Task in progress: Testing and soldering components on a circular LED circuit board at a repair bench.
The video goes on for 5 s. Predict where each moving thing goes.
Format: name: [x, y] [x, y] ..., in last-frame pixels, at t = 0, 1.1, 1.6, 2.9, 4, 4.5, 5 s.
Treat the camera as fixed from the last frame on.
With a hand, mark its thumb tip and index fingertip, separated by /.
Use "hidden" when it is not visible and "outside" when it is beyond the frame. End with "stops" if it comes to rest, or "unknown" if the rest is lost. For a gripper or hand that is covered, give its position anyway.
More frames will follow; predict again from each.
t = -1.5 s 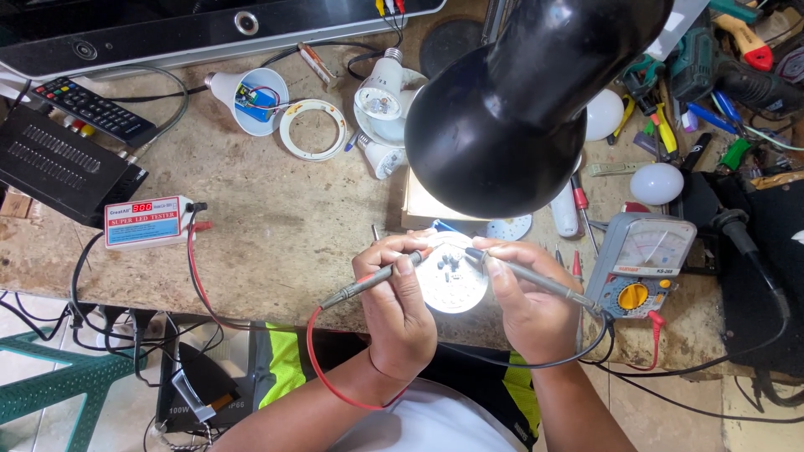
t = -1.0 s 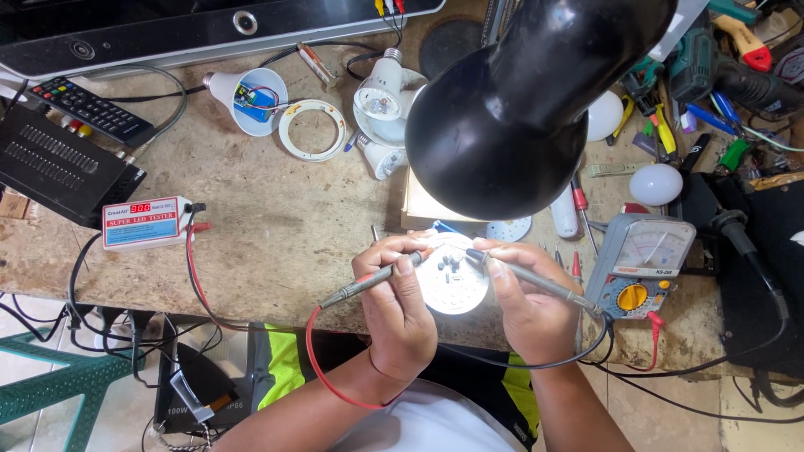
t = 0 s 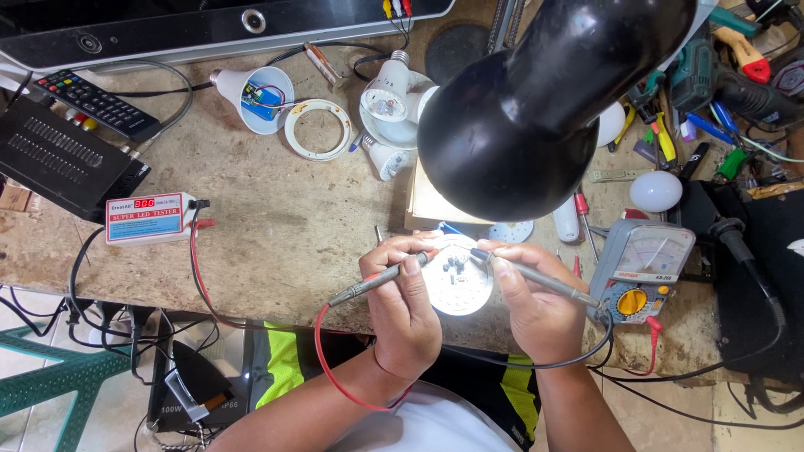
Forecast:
gray test probe with red tip and lead: [378, 279] [371, 277] [373, 278] [373, 278] [369, 280] [364, 273] [359, 281]
gray test probe with black tip and lead: [533, 276] [531, 275] [533, 274] [534, 275] [532, 274] [530, 297] [510, 290]
left hand: [405, 262]/[407, 261] [396, 263]/[402, 263] [398, 263]/[403, 262] [397, 265]/[403, 263] [395, 265]/[400, 262] [388, 261]/[397, 260] [381, 272]/[388, 267]
right hand: [500, 262]/[492, 257] [500, 263]/[493, 257] [499, 264]/[491, 255] [500, 263]/[493, 258] [501, 262]/[495, 257] [472, 315]/[502, 267] [451, 308]/[488, 272]

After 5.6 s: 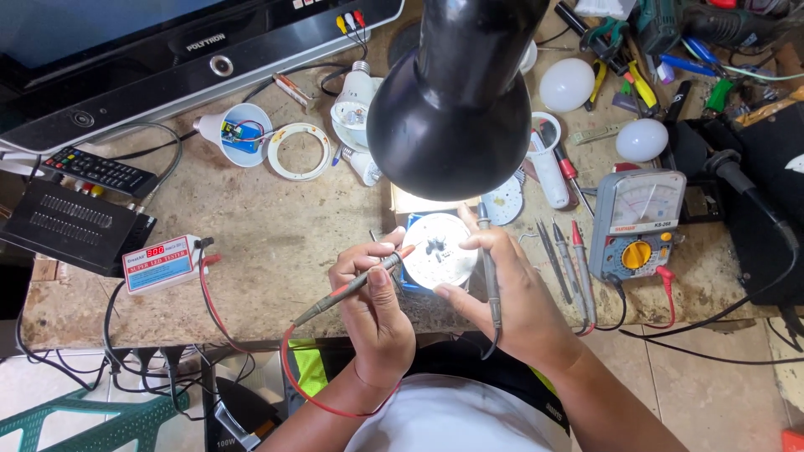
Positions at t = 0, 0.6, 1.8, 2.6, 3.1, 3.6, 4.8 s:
gray test probe with red tip and lead: [354, 285] [360, 261] [366, 269] [366, 269] [355, 281] [355, 274] [360, 291]
gray test probe with black tip and lead: [490, 270] [519, 248] [518, 257] [518, 257] [523, 252] [526, 264] [532, 263]
left hand: [374, 273]/[382, 268] [387, 246]/[390, 239] [393, 253]/[397, 248] [394, 252]/[399, 249] [380, 268]/[383, 263] [378, 260]/[381, 252] [378, 277]/[383, 271]
right hand: [444, 294]/[467, 249] [489, 237]/[492, 225] [490, 247]/[488, 242] [488, 246]/[486, 240] [496, 243]/[495, 236] [498, 254]/[497, 245] [501, 257]/[501, 250]

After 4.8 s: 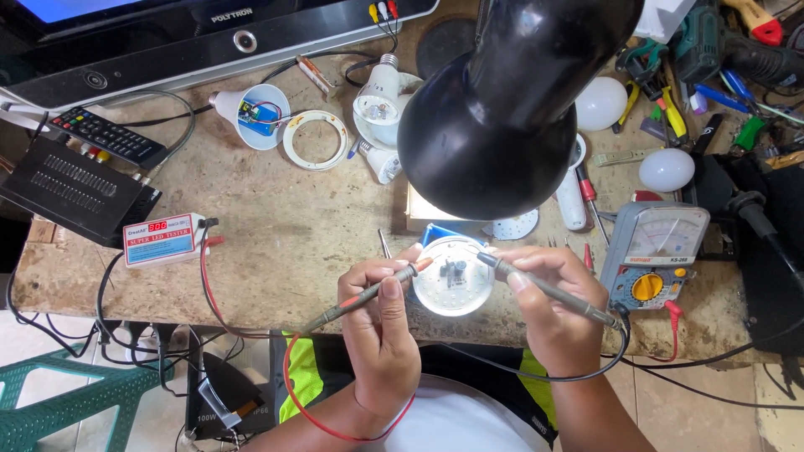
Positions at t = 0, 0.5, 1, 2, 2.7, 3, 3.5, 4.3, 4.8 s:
left hand: [387, 284]/[392, 278] [378, 278]/[389, 272] [374, 275]/[386, 271] [375, 272]/[384, 267] [375, 272]/[384, 265] [375, 271]/[386, 265] [376, 273]/[385, 266] [379, 272]/[390, 272] [384, 269]/[395, 268]

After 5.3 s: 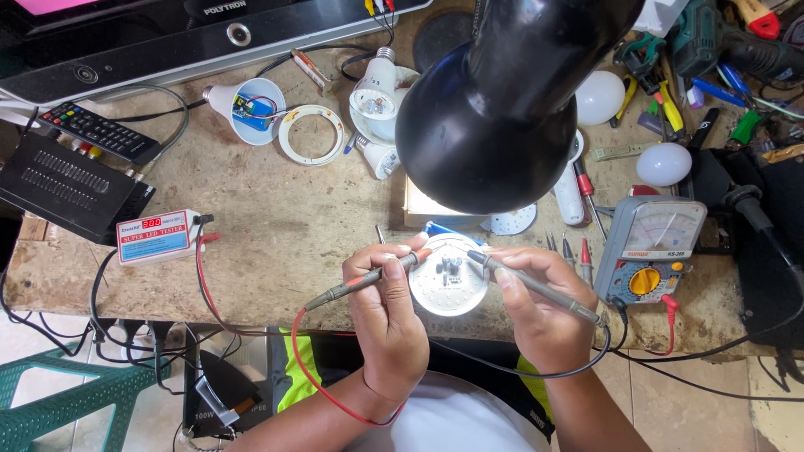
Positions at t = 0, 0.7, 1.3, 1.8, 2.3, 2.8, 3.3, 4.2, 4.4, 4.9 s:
gray test probe with red tip and lead: [366, 280] [367, 277] [331, 278] [338, 266] stops
gray test probe with black tip and lead: [534, 285] [530, 285] [567, 295] [514, 336] [503, 311] stops
black and gray soldering iron: [758, 220] [758, 220] [758, 220] [758, 220] [758, 220] [773, 233] [769, 320] [608, 334] [596, 334] [583, 335]
left hand: [387, 266]/[395, 262] [390, 263]/[395, 260] [345, 273]/[346, 260] [324, 263]/[347, 245] [461, 324]/[402, 235] [491, 315]/[419, 234] [472, 314]/[420, 233] [473, 312]/[427, 238] stops
right hand: [504, 273]/[506, 264] [498, 271]/[500, 263] [542, 284]/[547, 270] [507, 325]/[511, 308] [707, 311]/[718, 297] [797, 244]/[784, 235] [800, 391]/[774, 359] [616, 356]/[619, 333] [595, 364]/[598, 338] [584, 368]/[588, 342]

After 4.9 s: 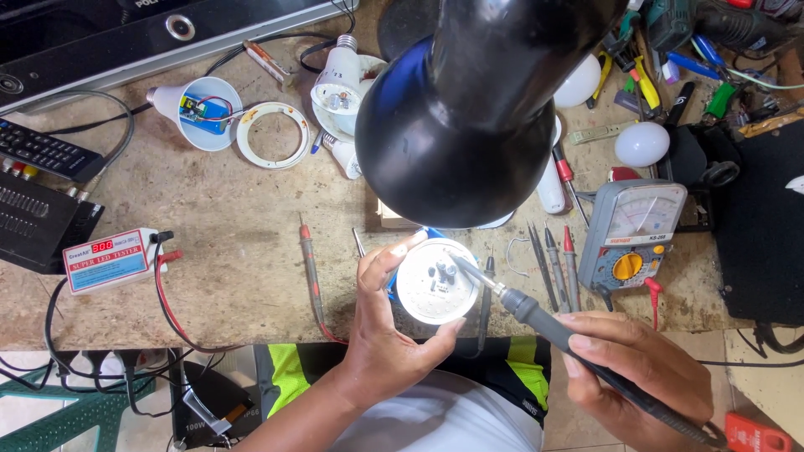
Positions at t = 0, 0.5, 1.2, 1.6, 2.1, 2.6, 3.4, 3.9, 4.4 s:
left hand: [456, 318]/[403, 252] [462, 320]/[414, 268] [465, 322]/[417, 270] [463, 320]/[415, 270] [462, 318]/[411, 268] [460, 318]/[409, 268] stops

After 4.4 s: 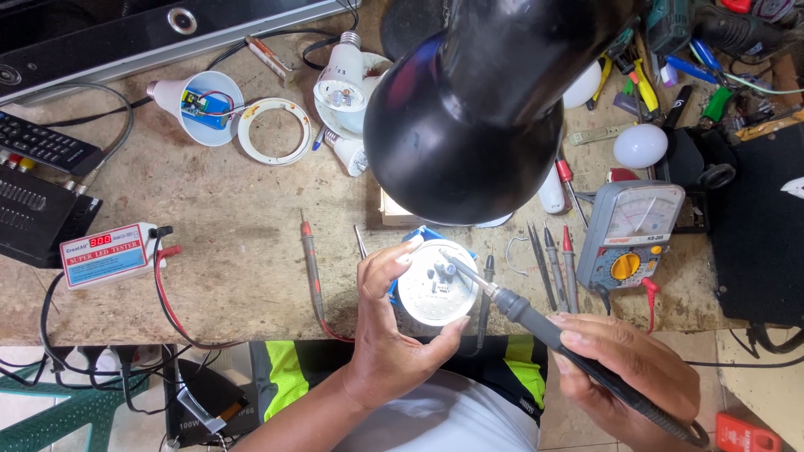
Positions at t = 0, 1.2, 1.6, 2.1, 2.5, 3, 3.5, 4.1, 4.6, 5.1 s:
black and gray soldering iron: [559, 340] [558, 340] [558, 338] [581, 335] [572, 319] [561, 330] stops
right hand: [557, 359]/[564, 334] [556, 363]/[561, 332] [556, 362]/[561, 330] [583, 349]/[594, 323] [586, 336]/[593, 314] [571, 342]/[575, 327] [575, 341]/[576, 325] [569, 344]/[572, 327] [575, 346]/[579, 327] [578, 346]/[582, 328]

